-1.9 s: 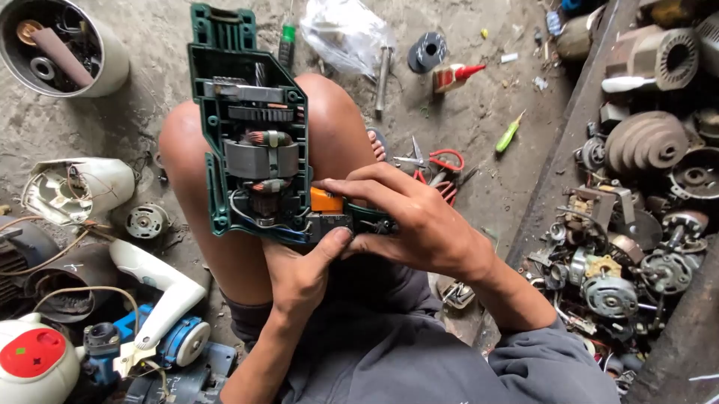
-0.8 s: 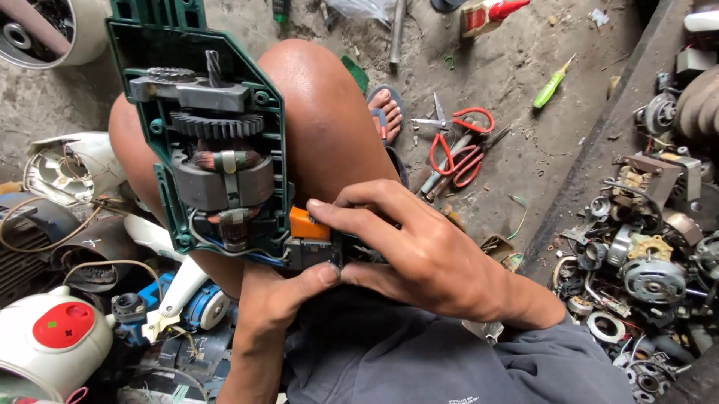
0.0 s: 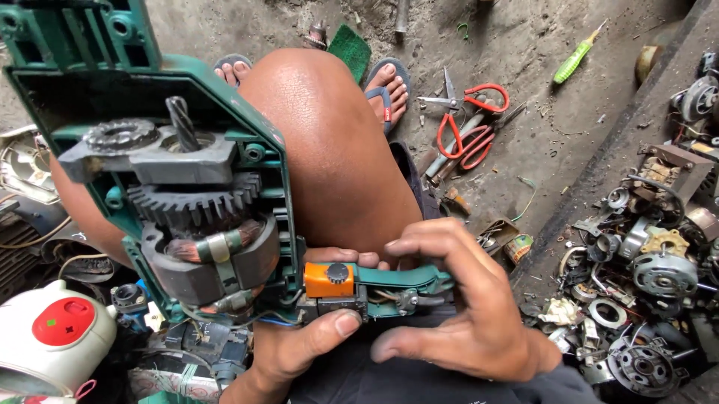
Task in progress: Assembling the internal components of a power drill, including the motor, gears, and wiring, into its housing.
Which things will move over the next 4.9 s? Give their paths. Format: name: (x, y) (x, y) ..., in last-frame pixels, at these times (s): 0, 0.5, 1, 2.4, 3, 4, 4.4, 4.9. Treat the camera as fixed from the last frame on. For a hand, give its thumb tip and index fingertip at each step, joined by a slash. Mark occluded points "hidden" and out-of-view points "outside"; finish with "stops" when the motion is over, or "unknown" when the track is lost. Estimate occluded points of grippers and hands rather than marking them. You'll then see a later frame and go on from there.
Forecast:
green drill housing with motor: (202, 230) (219, 227) (226, 224) (215, 222) (157, 263) (266, 240) (261, 232) (256, 242)
orange and black trigger switch: (331, 290) (348, 281) (348, 274) (327, 311) (301, 357) (292, 369) stops
left hand: (348, 326)/(345, 257) (362, 313)/(363, 247) (366, 296)/(357, 243) (244, 313)/(259, 342) (252, 344)/(287, 360) outside outside outside
right hand: (374, 356)/(393, 249) (385, 311)/(417, 278) (389, 303)/(435, 267) (357, 334)/(381, 327) (329, 379)/(380, 383) (384, 389)/(385, 383) outside/(335, 380) outside/(343, 396)

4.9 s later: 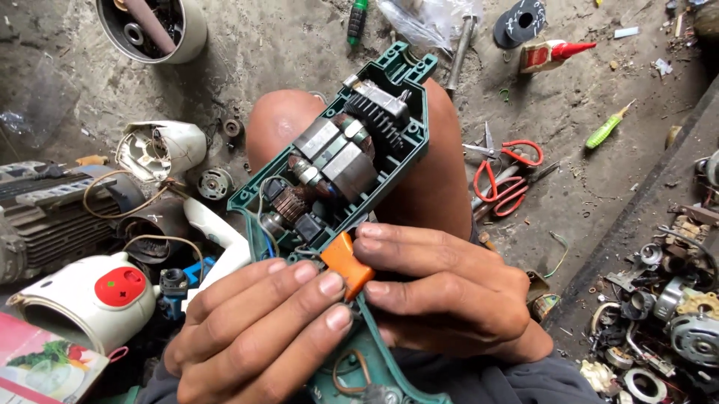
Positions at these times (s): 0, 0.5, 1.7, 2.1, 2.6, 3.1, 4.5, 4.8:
green drill housing with motor: (331, 168) (310, 192) (270, 181) (312, 181) (282, 198) (247, 210) (270, 232) (266, 253)
orange and black trigger switch: (343, 269) (329, 286) (296, 318) (313, 321) (264, 294) (240, 297) (272, 255) (267, 259)
left hand: (342, 333)/(347, 317) (321, 359)/(334, 335) (200, 372)/(214, 363) (340, 371)/(264, 280) (238, 281)/(273, 227) (216, 302)/(263, 222) (304, 267)/(271, 262) (319, 252)/(280, 233)
right hand: (366, 326)/(375, 294) (354, 319)/(371, 314) (335, 349)/(340, 351) (324, 349)/(326, 359) (304, 332)/(263, 323) (256, 316)/(224, 292) (275, 275)/(281, 285) (260, 274)/(261, 280)

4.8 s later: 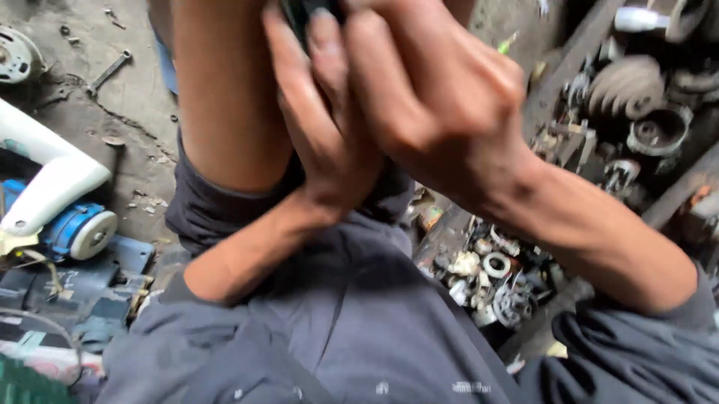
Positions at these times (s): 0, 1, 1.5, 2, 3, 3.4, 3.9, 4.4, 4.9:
green drill housing with motor: (303, 13) outside outside outside outside outside outside outside outside
orange and black trigger switch: (329, 5) (305, 27) (310, 39) (305, 40) (329, 22) (203, 79) (116, 103) (213, 112) (253, 100)
drill chuck with spindle gear: outside outside outside outside outside outside outside outside (332, 23)
left hand: (352, 48)/(301, 8) (299, 49)/(296, 17) (314, 77)/(304, 13) (304, 64)/outside (330, 34)/outside outside (260, 109)/(224, 104) (221, 135)/(264, 66) (267, 107)/(256, 27)
right hand: (322, 19)/(344, 8) (374, 71)/(361, 37) (367, 64)/(379, 35) (373, 32)/(359, 15) outside/(375, 0) (450, 50)/(406, 37) (328, 2)/outside outside outside

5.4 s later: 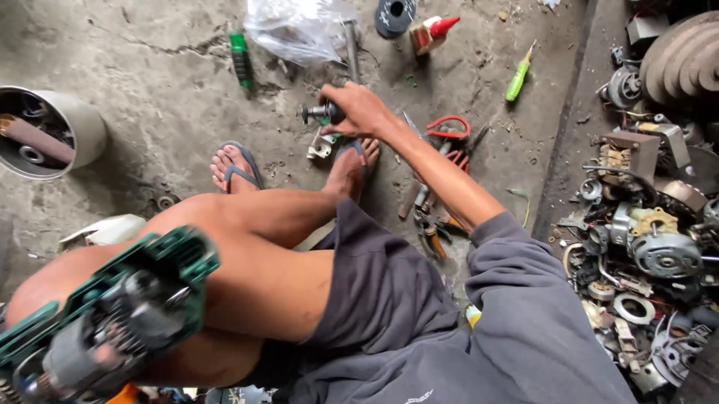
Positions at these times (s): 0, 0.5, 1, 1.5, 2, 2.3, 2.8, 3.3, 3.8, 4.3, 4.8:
green drill housing with motor: (149, 327) (125, 353) (188, 284) (152, 303) (139, 312) (135, 305) (124, 297) (129, 313) stops
orange and black trigger switch: (192, 351) (193, 346) (195, 341) (178, 349) (165, 361) stops
drill chuck with spindle gear: (324, 113) (354, 121) (318, 228) (357, 80) (277, 76) (282, 82) (276, 77) (252, 289) (206, 372) outside (260, 371)
small flat metal strip: hidden hidden hidden hidden hidden hidden hidden hidden (235, 331) (246, 332) (242, 315)
right hand: (326, 134)/(325, 101) (360, 145)/(341, 113) (358, 243)/(337, 190) (365, 110)/(356, 72) (293, 85)/(276, 67) (302, 79)/(294, 73) (284, 87)/(285, 78) (308, 285)/(308, 265) (269, 343)/(260, 308) (243, 364)/(246, 313) (273, 322)/(272, 311)

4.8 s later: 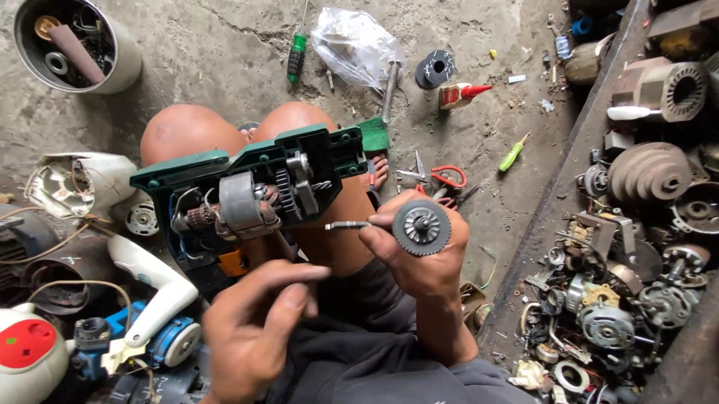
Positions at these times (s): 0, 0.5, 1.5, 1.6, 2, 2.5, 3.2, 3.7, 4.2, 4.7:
green drill housing with motor: (242, 200) (267, 180) (269, 190) (270, 191) (267, 191) (267, 190) (252, 192) (251, 188) (257, 204) (279, 194)
drill chuck with spindle gear: (420, 229) (389, 220) (411, 201) (402, 198) (381, 194) (392, 191) (418, 208) (430, 204) (423, 209) (415, 208)
small flat metal strip: (346, 226) (337, 172) hidden hidden hidden hidden hidden hidden (191, 319) hidden
left hand: (300, 297)/(320, 277) (346, 208)/(302, 153) (323, 216)/(307, 162) (322, 216)/(305, 162) (320, 217)/(303, 162) (323, 220)/(300, 160) (320, 188)/(312, 181) (328, 176)/(342, 158) (191, 327)/(169, 322) (223, 310)/(216, 300)
right hand: (369, 238)/(376, 226) (347, 197)/(366, 189) (356, 204)/(377, 196) (355, 204)/(371, 191) (348, 206)/(370, 199) (353, 204)/(382, 195) (374, 212)/(396, 200) (383, 207)/(398, 208) (385, 212)/(401, 211) (379, 210)/(395, 209)

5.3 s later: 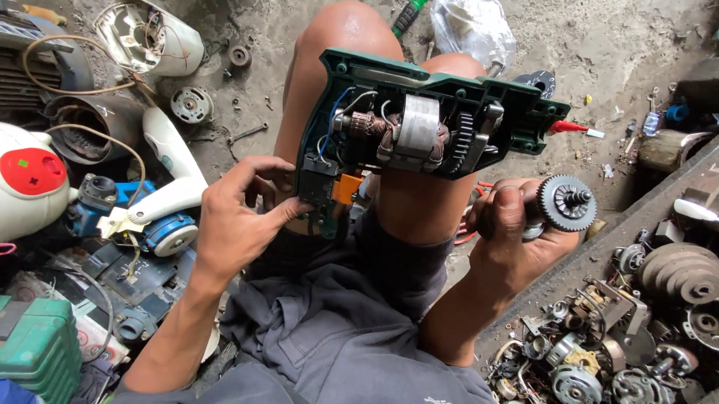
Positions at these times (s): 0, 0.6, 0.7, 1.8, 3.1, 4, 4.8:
green drill housing with motor: (416, 127) (408, 130) (408, 130) (442, 118) (436, 139) (438, 134) (434, 142)
drill chuck with spindle gear: (556, 206) (555, 207) (536, 198) (601, 164) (609, 189) (609, 155) (591, 152)
left hand: (301, 208)/(290, 169) (284, 223)/(280, 181) (276, 215)/(271, 180) (489, 174)/(537, 95) (492, 194)/(522, 117) (497, 191)/(523, 104) (447, 207)/(518, 86)
right hand: (511, 193)/(526, 199) (507, 196)/(517, 196) (493, 206)/(552, 174) (598, 184)/(608, 139) (581, 210)/(614, 164) (547, 166)/(630, 154) (547, 162)/(611, 147)

